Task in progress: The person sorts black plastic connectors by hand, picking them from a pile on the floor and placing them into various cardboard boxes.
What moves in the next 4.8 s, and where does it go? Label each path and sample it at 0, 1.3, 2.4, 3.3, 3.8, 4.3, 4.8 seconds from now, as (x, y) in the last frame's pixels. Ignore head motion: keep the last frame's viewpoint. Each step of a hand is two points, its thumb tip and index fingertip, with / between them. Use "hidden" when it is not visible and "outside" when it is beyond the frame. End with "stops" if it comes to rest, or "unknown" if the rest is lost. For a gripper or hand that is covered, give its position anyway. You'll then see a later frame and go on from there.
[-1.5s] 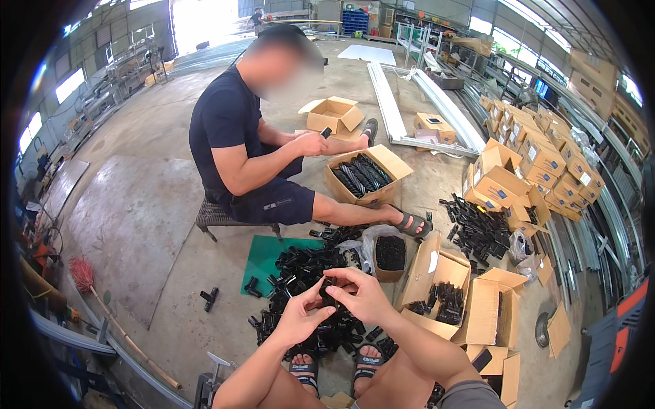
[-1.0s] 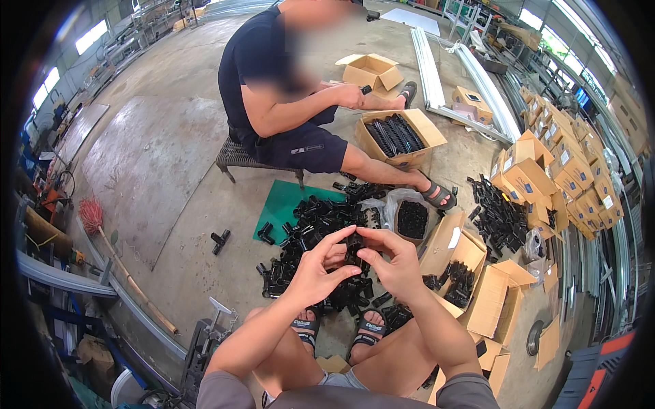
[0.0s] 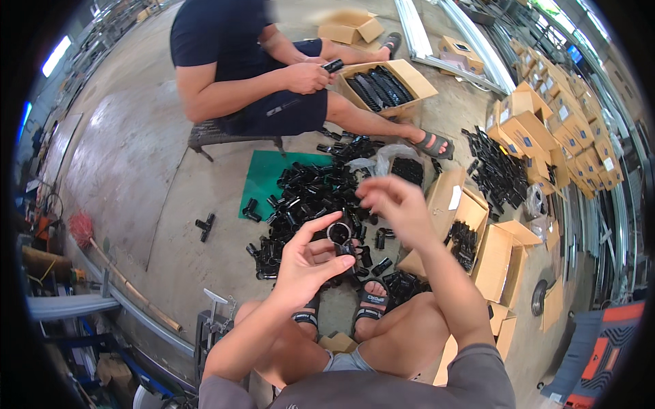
black pipe joint connector: (343, 243) (319, 233) (339, 267) (337, 260) (336, 257) (330, 252) (328, 242)
left hand: (350, 261)/(336, 213) (326, 248)/(324, 214) (335, 277)/(331, 214) (334, 274)/(329, 211) (339, 274)/(334, 214) (339, 261)/(324, 238) (332, 260)/(313, 233)
right hand: (370, 197)/(366, 187) (406, 181)/(405, 179) (338, 264)/(337, 259) (335, 266)/(334, 262) (340, 265)/(339, 261) (344, 258)/(336, 249) (343, 234)/(334, 218)

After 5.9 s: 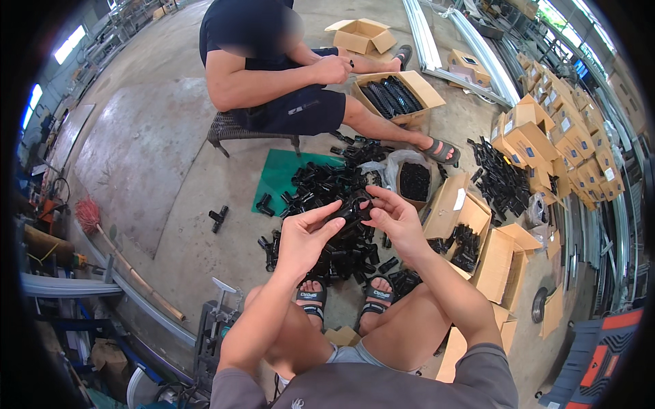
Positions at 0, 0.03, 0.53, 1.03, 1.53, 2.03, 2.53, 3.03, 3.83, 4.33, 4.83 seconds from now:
black pipe joint connector: (354, 210) (354, 210) (358, 213) (358, 222) (352, 223) (359, 220) (362, 227) (363, 230) (326, 210) (304, 210) (305, 207)
left hand: (341, 222)/(339, 203) (342, 222)/(339, 203) (348, 228)/(347, 209) (354, 237)/(352, 218) (347, 240)/(347, 219) (351, 235)/(352, 215) (356, 245)/(356, 221) (354, 252)/(353, 228) (317, 222)/(317, 210) (296, 216)/(295, 209) (296, 215)/(297, 206)
right hand: (372, 209)/(367, 190) (373, 209)/(367, 189) (375, 210)/(369, 193) (374, 210)/(368, 198) (368, 210)/(361, 199) (374, 212)/(369, 197) (378, 227)/(378, 201) (377, 231)/(374, 203) (413, 154)/(405, 151) (380, 186)/(381, 188) (369, 189)/(371, 189)

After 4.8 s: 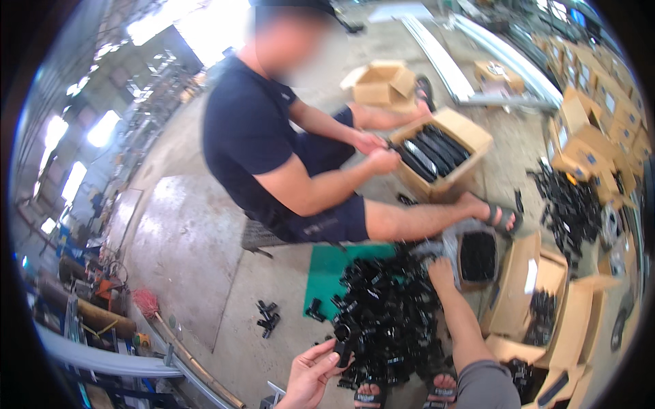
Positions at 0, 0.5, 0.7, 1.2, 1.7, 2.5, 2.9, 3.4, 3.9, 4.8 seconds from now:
black pipe joint connector: (344, 343) (352, 336) (356, 334) (360, 332) (358, 329) (374, 361) (376, 361) (382, 361) (384, 357) (411, 348)
left hand: (333, 355)/(336, 342) (342, 346)/(344, 333) (346, 344)/(348, 331) (351, 342)/(353, 329) (346, 340)/(348, 321) (366, 380)/(364, 352) (369, 380)/(366, 352) (377, 380)/(373, 353) (378, 374)/(374, 348) (396, 374)/(394, 346)
right hand: (434, 268)/(436, 266) (437, 271)/(439, 269) (437, 272)/(437, 270) (440, 270)/(440, 268) (417, 297)/(415, 291) (391, 373)/(394, 362) (391, 371)/(397, 360) (393, 373)/(401, 367) (397, 369)/(403, 362) (419, 355)/(423, 350)

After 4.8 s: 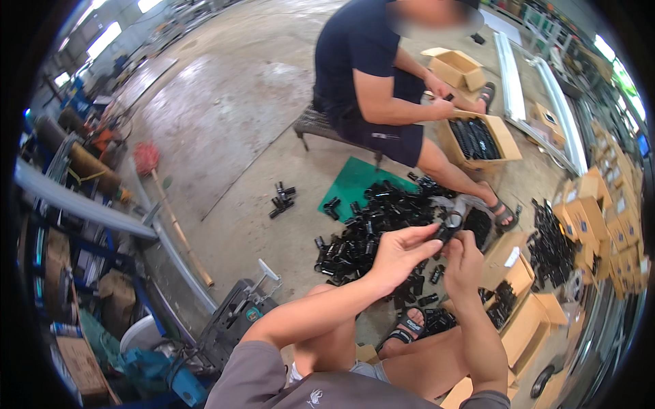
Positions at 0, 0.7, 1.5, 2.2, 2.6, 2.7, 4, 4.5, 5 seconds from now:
black pipe joint connector: (447, 229) (454, 266) hidden hidden hidden hidden hidden hidden hidden
black two-piece pipe connector: hidden hidden hidden hidden (489, 287) (489, 288) (438, 251) (423, 226) (433, 239)
left hand: (434, 245)/(435, 225) (447, 279)/(451, 251) (420, 282)/(429, 268) (417, 281)/(425, 267) (414, 283)/(423, 270) (418, 284)/(426, 271) (436, 268)/(440, 250) (422, 237)/(414, 217) (434, 252)/(429, 216)
right hand: (451, 237)/(450, 239) (470, 251)/(461, 257) (490, 296)/(492, 299) (481, 290)/(487, 297) (484, 289)/(487, 296) (478, 286)/(484, 293) (457, 229)/(457, 220) (434, 239)/(442, 229) (436, 250)/(443, 233)

